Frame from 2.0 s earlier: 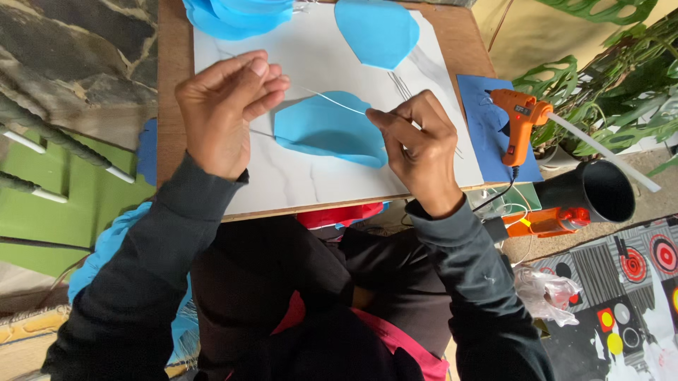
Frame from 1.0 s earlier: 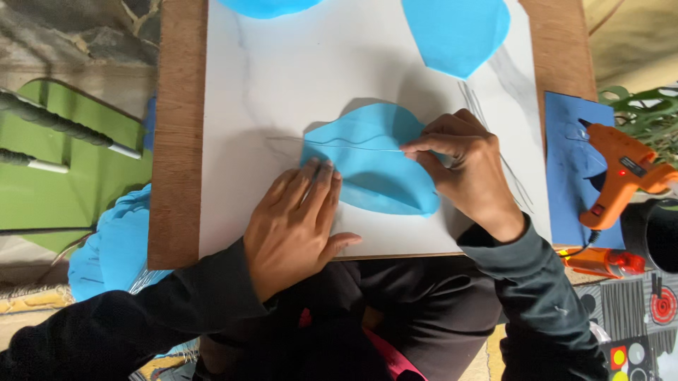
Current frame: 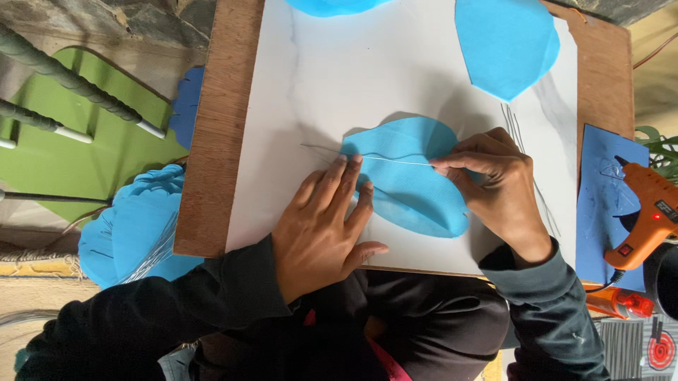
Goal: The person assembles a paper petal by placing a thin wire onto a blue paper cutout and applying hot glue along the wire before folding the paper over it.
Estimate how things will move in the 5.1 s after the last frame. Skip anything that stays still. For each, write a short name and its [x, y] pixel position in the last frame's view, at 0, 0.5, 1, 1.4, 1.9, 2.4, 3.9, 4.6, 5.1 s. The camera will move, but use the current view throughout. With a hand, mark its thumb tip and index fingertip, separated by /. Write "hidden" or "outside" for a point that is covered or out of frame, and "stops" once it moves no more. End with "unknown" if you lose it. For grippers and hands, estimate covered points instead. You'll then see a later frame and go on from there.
thin silver wire: [373, 158] [376, 156] [378, 155] [374, 154] [375, 152] [373, 152] [381, 157] [405, 160] [410, 160]
light blue paper petal: [406, 175] [407, 171] [409, 171] [405, 173] [405, 170] [404, 169] [417, 173] [426, 174] [429, 175]
left hand: [391, 250]/[367, 185] [393, 247]/[369, 185] [394, 247]/[370, 187] [397, 251]/[368, 185] [398, 256]/[363, 173] [389, 237]/[348, 171] [433, 234]/[390, 153] [429, 233]/[391, 152] [436, 234]/[395, 155]
right hand: [439, 164]/[434, 162] [443, 160]/[433, 157] [467, 159]/[437, 157] [468, 188]/[434, 160] [460, 173]/[434, 160] [462, 174]/[434, 160] [469, 184]/[441, 162] [670, 314]/[677, 301] [614, 213]/[629, 232]

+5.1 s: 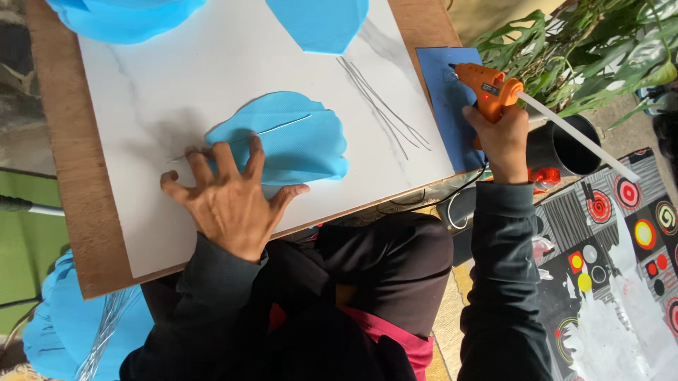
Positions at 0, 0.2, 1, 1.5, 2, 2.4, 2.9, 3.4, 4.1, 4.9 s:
thin silver wire: [260, 132] [241, 138] [235, 139] [223, 141] [223, 141] [230, 141] stops
light blue paper petal: [281, 138] [279, 139] [269, 143] [254, 143] [253, 144] [260, 144] stops
orange hot glue gun: [488, 92] [500, 91] [339, 95] [320, 96] [314, 98] [320, 98] [326, 97] [330, 96] [339, 95] [349, 92]
left hand: [312, 183]/[247, 133] [310, 185]/[247, 133] [298, 181]/[238, 139] [285, 176]/[233, 138] [287, 174]/[232, 138] [295, 172]/[236, 139] [295, 173]/[236, 139] [292, 171]/[235, 139] [297, 179]/[237, 139] [298, 176]/[237, 140]
right hand: [468, 109]/[484, 119] [479, 106]/[481, 101] [339, 127]/[339, 123] [323, 125]/[361, 124] [319, 123]/[355, 121] [327, 123]/[360, 120] [333, 122]/[364, 122] [334, 121]/[365, 120] [345, 118]/[378, 119] [350, 114]/[370, 114]

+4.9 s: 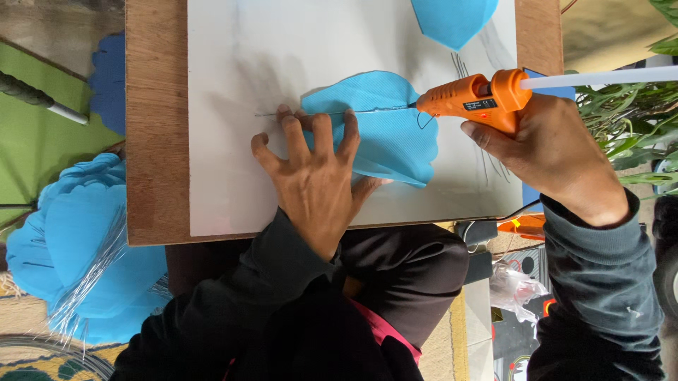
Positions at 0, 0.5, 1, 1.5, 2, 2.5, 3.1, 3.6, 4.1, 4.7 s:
light blue paper petal: [372, 128] [371, 128] [370, 130] [367, 132] [367, 131] [367, 130] [377, 127] [387, 125] [389, 126] [373, 127]
orange hot glue gun: [478, 101] [491, 102] [456, 113] [428, 105] [435, 105] [445, 105] [614, 157] [583, 129] [587, 134] [579, 135]
right hand: [472, 126]/[493, 132] [483, 131]/[515, 144] [448, 140]/[454, 116] [424, 134]/[459, 144] [432, 133]/[468, 144] [439, 132]/[482, 147] [587, 172]/[602, 173] [563, 138]/[560, 164] [554, 154]/[565, 164] [377, 90]/[365, 63]

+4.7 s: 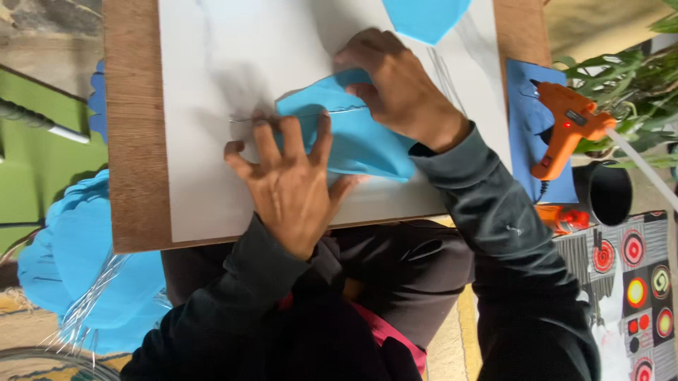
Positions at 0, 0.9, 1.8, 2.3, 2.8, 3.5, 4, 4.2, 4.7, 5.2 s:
thin silver wire: [315, 113] [315, 114] [244, 121] [254, 111] [259, 117] stops
light blue paper petal: [350, 125] [355, 141] [342, 142] [357, 135] [365, 130] [368, 125] [370, 124] [374, 124] [377, 129] [378, 129]
left hand: [373, 175]/[318, 111] [388, 184]/[316, 114] [371, 205]/[295, 136] [358, 167]/[354, 130] [360, 153]/[355, 125] [363, 153]/[364, 109] [361, 149]/[366, 109] [362, 148]/[368, 102] [360, 152]/[367, 105] [369, 140]/[367, 101]
right hand: [354, 89]/[339, 63] [362, 116]/[358, 105] [368, 124]/[351, 118] [380, 139]/[364, 122] [386, 144]/[367, 112] [398, 146]/[380, 104] [396, 144]/[381, 102] [398, 147]/[388, 102] [404, 151]/[399, 104] [404, 147]/[395, 103]

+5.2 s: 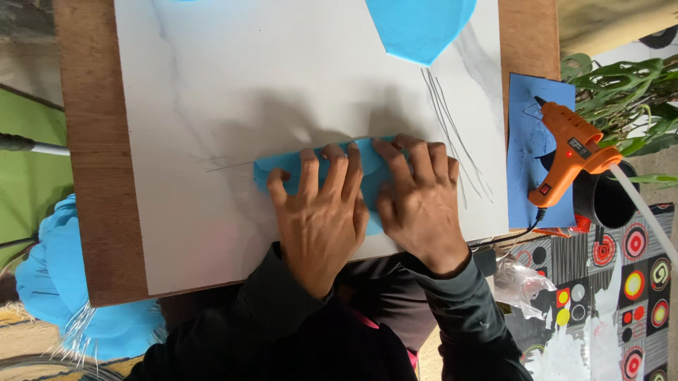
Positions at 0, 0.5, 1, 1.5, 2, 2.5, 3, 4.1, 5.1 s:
light blue paper petal: [360, 174] [361, 173] [342, 175] [331, 172] [320, 166] [314, 167] [331, 189] [334, 174] [346, 200]
left hand: [350, 187]/[347, 147] [352, 192]/[348, 145] [344, 209]/[329, 161] [339, 219]/[326, 168] [324, 215]/[317, 171] [321, 217]/[313, 177] [325, 218]/[317, 175] [328, 221]/[326, 191] [289, 202]/[296, 170]
right hand: [388, 190]/[379, 145] [389, 182]/[386, 145] [363, 192]/[349, 147] [359, 195]/[339, 148] [339, 194]/[319, 152] [334, 191]/[308, 155] [397, 182]/[379, 180] [364, 192]/[350, 151] [399, 249]/[406, 212]

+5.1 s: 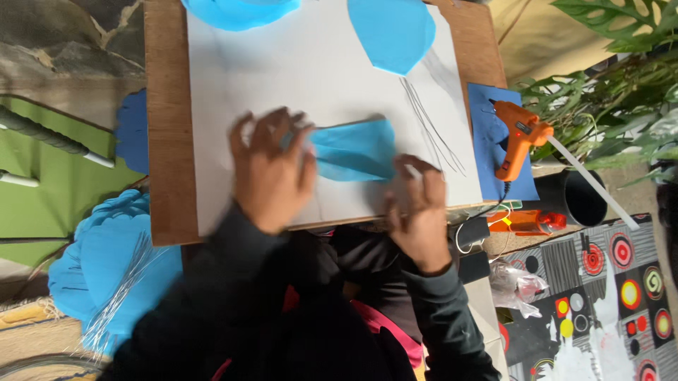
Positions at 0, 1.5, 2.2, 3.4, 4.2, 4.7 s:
thin silver wire: hidden [300, 212] hidden hidden [304, 186] hidden
light blue paper petal: [350, 150] [376, 170] [368, 164] [373, 168] [379, 170] [379, 171]
orange hot glue gun: [521, 132] [521, 132] [521, 132] [521, 132] [522, 129] [536, 135]
left hand: [308, 156]/[314, 127] [379, 211]/[360, 180] [378, 211]/[359, 188] [377, 204]/[358, 181] [305, 191]/[302, 175] [324, 161]/[324, 169]
right hand: [391, 193]/[394, 162] [382, 184]/[363, 166] [382, 180]/[361, 155] [396, 168]/[385, 143] [500, 143]/[514, 145] [513, 139]/[515, 154]

